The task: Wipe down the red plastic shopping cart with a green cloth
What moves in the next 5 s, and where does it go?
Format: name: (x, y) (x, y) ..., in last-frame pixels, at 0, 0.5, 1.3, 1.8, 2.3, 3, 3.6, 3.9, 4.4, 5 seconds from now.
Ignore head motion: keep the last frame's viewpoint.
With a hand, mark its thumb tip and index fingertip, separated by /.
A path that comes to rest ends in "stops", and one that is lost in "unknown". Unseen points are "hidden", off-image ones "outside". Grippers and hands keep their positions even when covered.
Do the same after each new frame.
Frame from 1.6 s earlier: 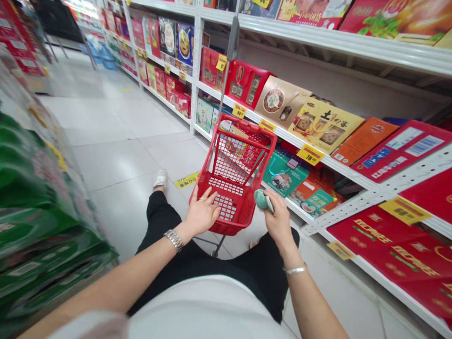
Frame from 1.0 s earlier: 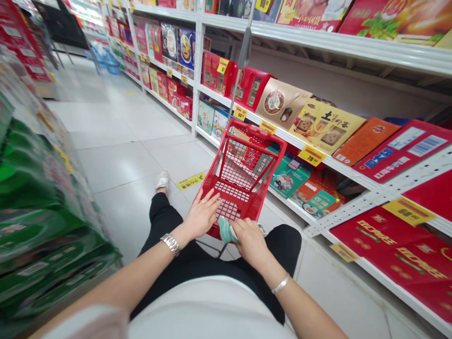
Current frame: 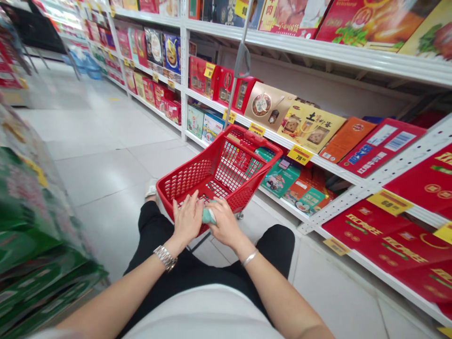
red plastic shopping cart: (220, 179) (216, 181) (211, 185) (217, 196) (221, 195) (219, 200) (223, 194) (220, 199) (219, 193) (221, 178)
green cloth: (208, 216) (251, 172) (224, 188) (236, 212) (243, 213) (254, 214) (204, 211) (258, 223) (272, 217) (268, 187)
left hand: (200, 205)/(202, 192) (194, 203)/(191, 198) (171, 185)/(171, 178) (191, 182)/(194, 185) (193, 181)/(197, 184) (189, 187)/(194, 189) (190, 190)/(195, 194) (190, 190)/(196, 193) (191, 180)/(194, 183) (246, 183)/(244, 187)
right hand: (210, 221)/(202, 211) (255, 175)/(251, 172) (231, 191)/(228, 191) (250, 214)/(236, 204) unknown

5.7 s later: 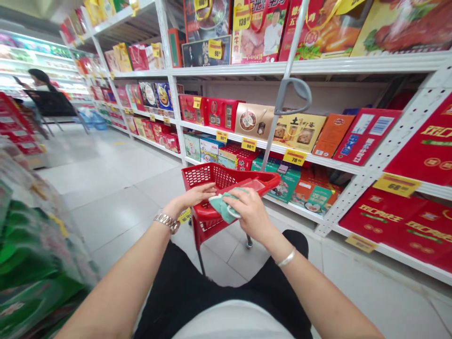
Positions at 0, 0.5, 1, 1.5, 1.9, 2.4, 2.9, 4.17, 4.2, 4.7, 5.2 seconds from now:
red plastic shopping cart: (220, 192) (219, 198) (217, 197) (219, 195) (214, 196) (208, 198) (211, 201) (232, 199) (232, 199) (223, 204) (217, 200)
green cloth: (225, 205) (262, 179) (213, 202) (257, 173) (249, 177) (229, 206) (272, 200) (234, 211) (231, 211) (242, 202) (230, 213)
left hand: (217, 196)/(218, 185) (219, 190)/(219, 183) (209, 191)/(212, 184) (217, 193)/(216, 185) (195, 172)/(194, 174) (217, 194)/(216, 185) (205, 205)/(210, 199) (206, 222)/(213, 210) (208, 223)/(214, 209) (188, 207)/(188, 203) (171, 185)/(166, 177)
right hand: (240, 206)/(223, 199) (273, 185)/(262, 178) (225, 203)/(209, 196) (267, 179)/(257, 176) (258, 183)/(250, 179) (240, 211)/(226, 199) (276, 212)/(270, 197) (233, 214)/(225, 203) (231, 215)/(222, 204) (249, 206)/(241, 203) unknown

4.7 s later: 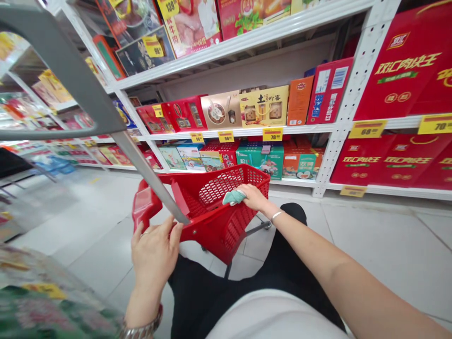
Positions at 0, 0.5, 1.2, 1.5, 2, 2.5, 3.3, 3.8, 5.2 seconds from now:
red plastic shopping cart: (212, 207) (208, 204) (210, 204) (210, 213) (220, 210) (223, 205) (221, 197) (220, 205) (220, 204)
green cloth: (234, 197) (225, 211) (208, 237) (189, 262) (219, 262) (238, 261) (232, 241) (239, 170) (244, 190)
left hand: (175, 225)/(176, 220) (152, 208)/(145, 201) (196, 213)/(200, 210) (186, 210)/(193, 212) (208, 228)/(207, 220) (206, 226)/(209, 217) (207, 228)/(203, 216) (209, 237)/(206, 228) (223, 231)/(221, 232)

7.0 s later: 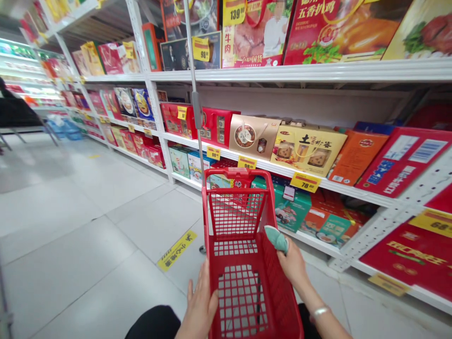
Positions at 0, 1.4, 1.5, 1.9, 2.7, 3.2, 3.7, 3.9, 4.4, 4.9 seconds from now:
red plastic shopping cart: (242, 259) (235, 233) (234, 230) (234, 230) (236, 232) (237, 229) (235, 218) (232, 218) (225, 219) (221, 222)
green cloth: (277, 239) (280, 236) (298, 222) (280, 224) (244, 278) (266, 250) (282, 272) (280, 279) (285, 248) (280, 254)
left hand: (207, 291)/(206, 262) (198, 257)/(199, 245) (200, 255)/(201, 245) (208, 256)/(208, 249) (194, 231)/(195, 220) (204, 251)/(201, 231) (259, 280)/(258, 257) (278, 296)/(279, 268) (213, 205)/(209, 196) (218, 216)/(210, 210)
right hand: (280, 250)/(276, 237) (294, 234)/(280, 226) (315, 224)/(300, 212) (293, 229)/(280, 215) (255, 276)/(240, 263) (276, 255)/(263, 238) (290, 294)/(283, 262) (285, 299)/(280, 267) (298, 259)/(285, 240) (282, 263)/(281, 247)

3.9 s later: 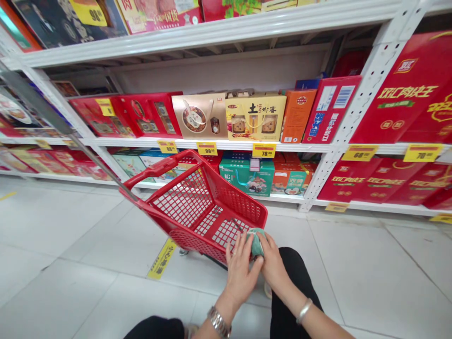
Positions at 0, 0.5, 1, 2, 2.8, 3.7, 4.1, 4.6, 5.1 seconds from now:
red plastic shopping cart: (199, 209) (195, 213) (191, 217) (200, 216) (202, 214) (213, 200) (211, 201) (212, 203) (208, 203)
green cloth: (256, 242) (257, 215) (252, 222) (251, 209) (227, 212) (203, 218) (214, 218) (216, 213) (229, 199)
left hand: (255, 257)/(252, 235) (176, 204)/(171, 197) (185, 213)/(177, 209) (203, 214)/(197, 213) (126, 228)/(127, 233) (145, 203)/(159, 201) (150, 208)/(150, 205) (147, 214)/(151, 210) (161, 210)/(165, 204)
right hand: (263, 255)/(254, 233) (268, 220)/(256, 209) (254, 229)/(252, 216) (257, 214)/(250, 203) (237, 214)/(228, 208) (213, 219)/(201, 215) (221, 221)/(208, 213) (218, 208)/(212, 208) (227, 196)/(225, 194)

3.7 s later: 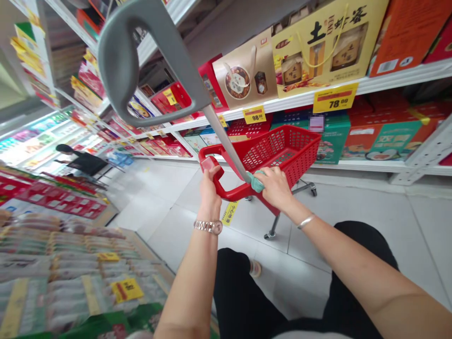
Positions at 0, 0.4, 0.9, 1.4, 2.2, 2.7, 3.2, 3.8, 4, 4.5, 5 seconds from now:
red plastic shopping cart: (263, 165) (261, 165) (262, 168) (258, 167) (263, 161) (260, 169) (255, 179) (251, 181) (250, 182) (245, 184) (235, 188)
green cloth: (255, 182) (265, 182) (267, 178) (281, 164) (275, 183) (278, 199) (285, 231) (297, 204) (271, 210) (295, 181) (299, 194)
left hand: (206, 168)/(216, 167) (211, 172)/(210, 169) (209, 177)/(211, 173) (218, 173)/(220, 168) (216, 167)/(214, 158) (231, 171)/(230, 169) (220, 176)/(219, 166) (224, 185)/(223, 183) (236, 194)/(234, 186) (240, 209)/(240, 191) (254, 203)/(254, 181)
right hand: (264, 183)/(252, 179) (273, 185)/(259, 178) (269, 173)/(263, 173) (278, 161)/(275, 159) (280, 197)/(274, 172) (283, 217)/(272, 195) (301, 242)/(279, 223) (307, 222)/(287, 195) (272, 224)/(255, 210) (310, 192)/(286, 174) (317, 210)/(286, 195)

